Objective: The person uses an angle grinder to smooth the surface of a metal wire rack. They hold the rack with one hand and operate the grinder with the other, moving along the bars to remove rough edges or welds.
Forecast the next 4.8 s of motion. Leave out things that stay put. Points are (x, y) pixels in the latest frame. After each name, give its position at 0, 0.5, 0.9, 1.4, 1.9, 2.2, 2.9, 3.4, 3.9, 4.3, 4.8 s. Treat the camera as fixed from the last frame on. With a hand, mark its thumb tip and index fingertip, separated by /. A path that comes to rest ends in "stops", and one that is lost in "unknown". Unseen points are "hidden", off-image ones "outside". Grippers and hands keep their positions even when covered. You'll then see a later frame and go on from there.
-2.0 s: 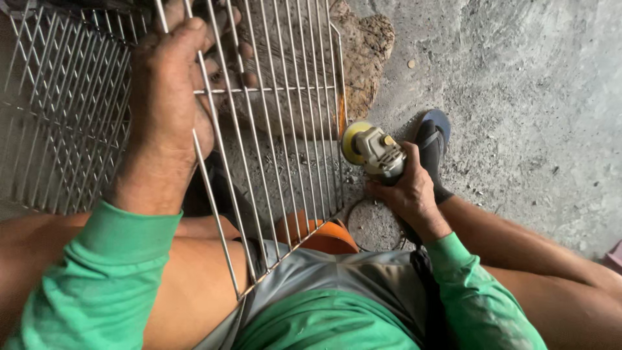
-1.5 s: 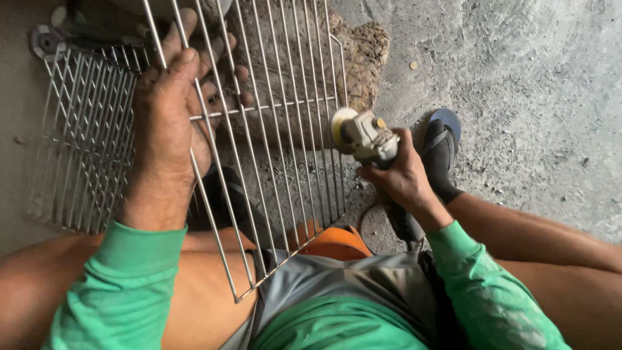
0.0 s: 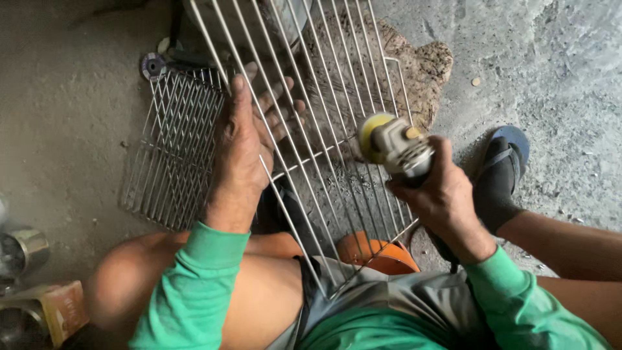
steel wire rack with handle: (316, 154) (314, 117) (354, 91) (364, 110) (366, 113) (352, 125) (353, 119) (363, 110) (350, 109) (357, 100) (360, 116)
angle grinder with yellow disc: (410, 163) (445, 155) (557, 192) (561, 195) outside (608, 196) (395, 158) (402, 151) (450, 170) (480, 179) (479, 184)
left hand: (237, 78)/(263, 62) (202, 56)/(231, 38) outside (410, 187)/(381, 135) (377, 197)/(384, 157) (313, 197)/(319, 159) (334, 194)/(328, 188) (337, 190)/(331, 177) (325, 193)/(318, 179) (309, 76)/(324, 90) (356, 68)/(348, 52)
right hand: (385, 185)/(417, 142) (418, 165)/(456, 125) (508, 202)/(593, 165) (511, 202)/(598, 169) (572, 228)/outside (550, 204)/outside (372, 179)/(407, 143) (381, 173)/(421, 131) (413, 184)/(466, 141) (442, 193)/(499, 152) (458, 220)/(500, 163)

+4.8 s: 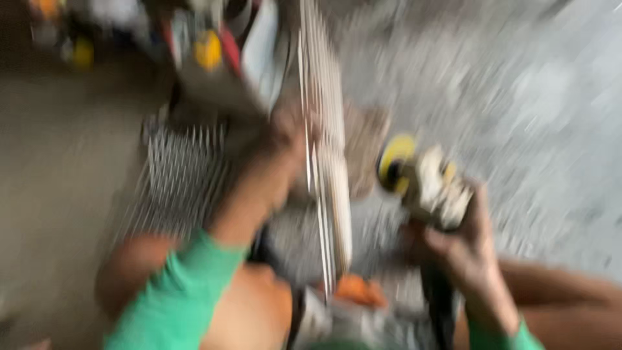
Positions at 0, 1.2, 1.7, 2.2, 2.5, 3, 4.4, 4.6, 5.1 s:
steel wire rack with handle: (326, 151) (291, 126) (301, 157) (296, 156) (295, 149) (297, 138) (313, 145) stops
angle grinder with yellow disc: (434, 199) (435, 237) (410, 232) (401, 221) (389, 209) (381, 215) (361, 202) (361, 202) (380, 225)
left hand: (314, 115)/(313, 107) (291, 93)/(284, 116) (300, 101)/(298, 127) (293, 107)/(302, 126) (276, 105)/(294, 128) (276, 113)/(294, 131) (300, 120)/(297, 140) (298, 120)/(295, 142) (285, 120)/(289, 144)
right hand: (421, 232)/(450, 180) (416, 271)/(443, 205) (397, 271)/(430, 196) (381, 257)/(418, 184) (367, 240)/(403, 176) (362, 247)/(387, 187) (367, 221)/(369, 167) (375, 223)/(376, 173) (374, 262)/(388, 206)

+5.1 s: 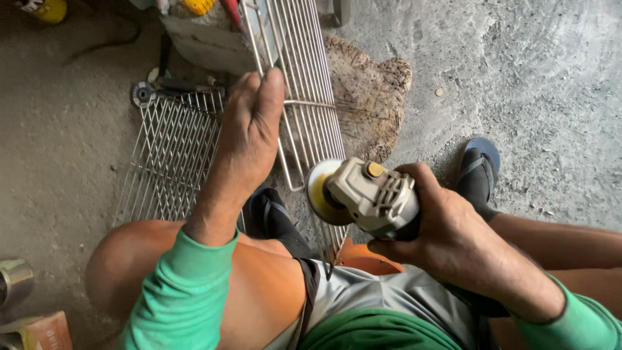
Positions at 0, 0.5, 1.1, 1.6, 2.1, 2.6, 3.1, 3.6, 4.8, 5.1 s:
steel wire rack with handle: (306, 107) (308, 101) (300, 111) (300, 109) (316, 155) (315, 153) (314, 152) (319, 148) (318, 165) (323, 156)
angle grinder with yellow disc: (384, 206) (387, 212) (391, 213) (370, 162) (374, 148) (376, 141) (386, 132) (386, 101) (387, 148) (396, 131)
left hand: (273, 76)/(276, 109) (272, 78)/(278, 107) (275, 90)/(277, 122) (285, 93)/(280, 100) (279, 135)/(269, 147) (289, 151)/(281, 165) (291, 161)/(283, 173) (293, 167)/(284, 169) (296, 166)/(284, 182) (295, 167)/(286, 181)
right hand: (378, 249)/(392, 184) (372, 255)/(389, 185) (375, 250)/(403, 177) (348, 198)/(392, 139) (346, 179)/(384, 125) (346, 178)/(390, 115) (351, 167)/(413, 101) (366, 140)/(425, 72) (371, 191)/(412, 119) (368, 168)/(416, 102)

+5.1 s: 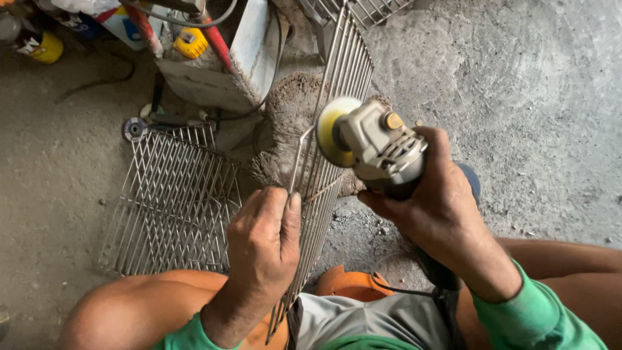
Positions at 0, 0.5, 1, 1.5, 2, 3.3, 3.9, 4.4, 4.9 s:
steel wire rack with handle: (321, 185) (315, 184) (307, 157) (311, 155) (305, 171) (290, 182) (300, 175) (300, 170) (309, 163)
angle grinder with yellow disc: (389, 160) (371, 172) (351, 214) (353, 214) (356, 224) (362, 184) (385, 179) (348, 192) (357, 194)
left hand: (295, 196)/(287, 209) (283, 189)/(279, 172) (265, 175)/(266, 170) (272, 172)/(267, 165) (268, 168)/(263, 163) (216, 169)/(220, 178) (219, 164)/(223, 176) (224, 145)/(235, 161) (231, 146)/(244, 174)
right hand: (364, 195)/(407, 133) (348, 208)/(384, 150) (359, 219)/(359, 197) (346, 242)/(378, 180) (348, 256)/(370, 186) (359, 204)/(384, 172) (374, 202)/(401, 170) (348, 205)/(368, 164) (352, 220)/(372, 185)

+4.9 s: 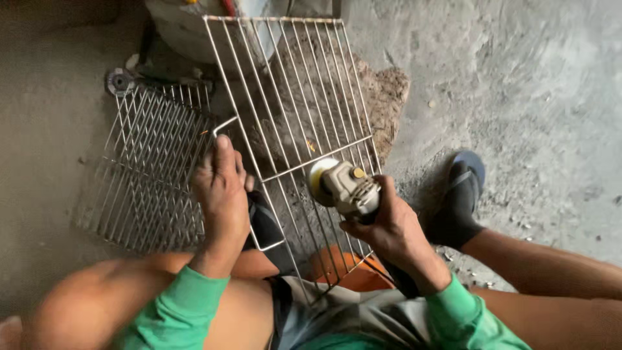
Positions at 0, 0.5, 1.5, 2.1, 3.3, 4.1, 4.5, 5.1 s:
steel wire rack with handle: (309, 163) (320, 175) (320, 172) (326, 174) (321, 162) (318, 163) (322, 163) (331, 166)
angle grinder with yellow disc: (357, 197) (347, 220) (353, 189) (353, 226) (350, 224) (343, 247) (331, 244) (348, 241)
left hand: (220, 140)/(234, 172) (234, 155)/(242, 189) (244, 158)/(259, 178) (255, 168)/(259, 189) (233, 132)/(249, 156) (230, 128)/(249, 152) (241, 128)/(257, 149) (258, 127)/(258, 156)
right hand: (350, 225)/(374, 188) (339, 248)/(363, 202) (347, 215)/(374, 165) (347, 262)/(368, 200) (348, 251)/(370, 205) (342, 276)/(355, 219) (339, 265)/(347, 218) (353, 260)/(368, 210)

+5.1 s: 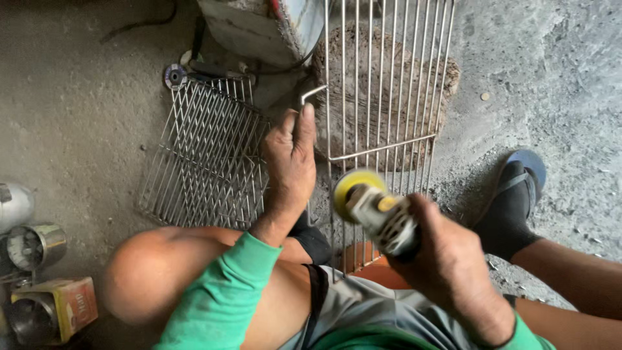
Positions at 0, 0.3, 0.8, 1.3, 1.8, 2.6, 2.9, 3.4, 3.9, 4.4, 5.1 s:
steel wire rack with handle: (377, 148) (384, 126) (400, 147) (425, 162) (428, 170) (435, 136) (351, 159) (361, 149) (345, 155) (315, 159) (308, 175)
angle grinder with yellow disc: (389, 226) (496, 180) (521, 160) (496, 155) (492, 168) (503, 186) (534, 193) (527, 187) (497, 175) (410, 239) (404, 255)
left hand: (308, 104)/(305, 134) (338, 52)/(325, 68) (378, 69)/(371, 79) (419, 138)/(400, 147) (420, 141)/(396, 154) (402, 105)/(392, 110) (387, 86)/(392, 61) (321, 161)/(291, 142) (262, 128)/(261, 121) (248, 52)/(253, 29) (226, 64)/(262, 47)
right hand: (392, 245)/(413, 195) (455, 205)/(526, 161) (476, 181)/(557, 151) (465, 170)/(547, 136) (447, 190)/(516, 150) (468, 205)/(524, 163) (485, 221)/(560, 185) (482, 198)/(554, 171) (459, 197)/(517, 160) (444, 216)/(422, 215) (384, 301)/(432, 231)

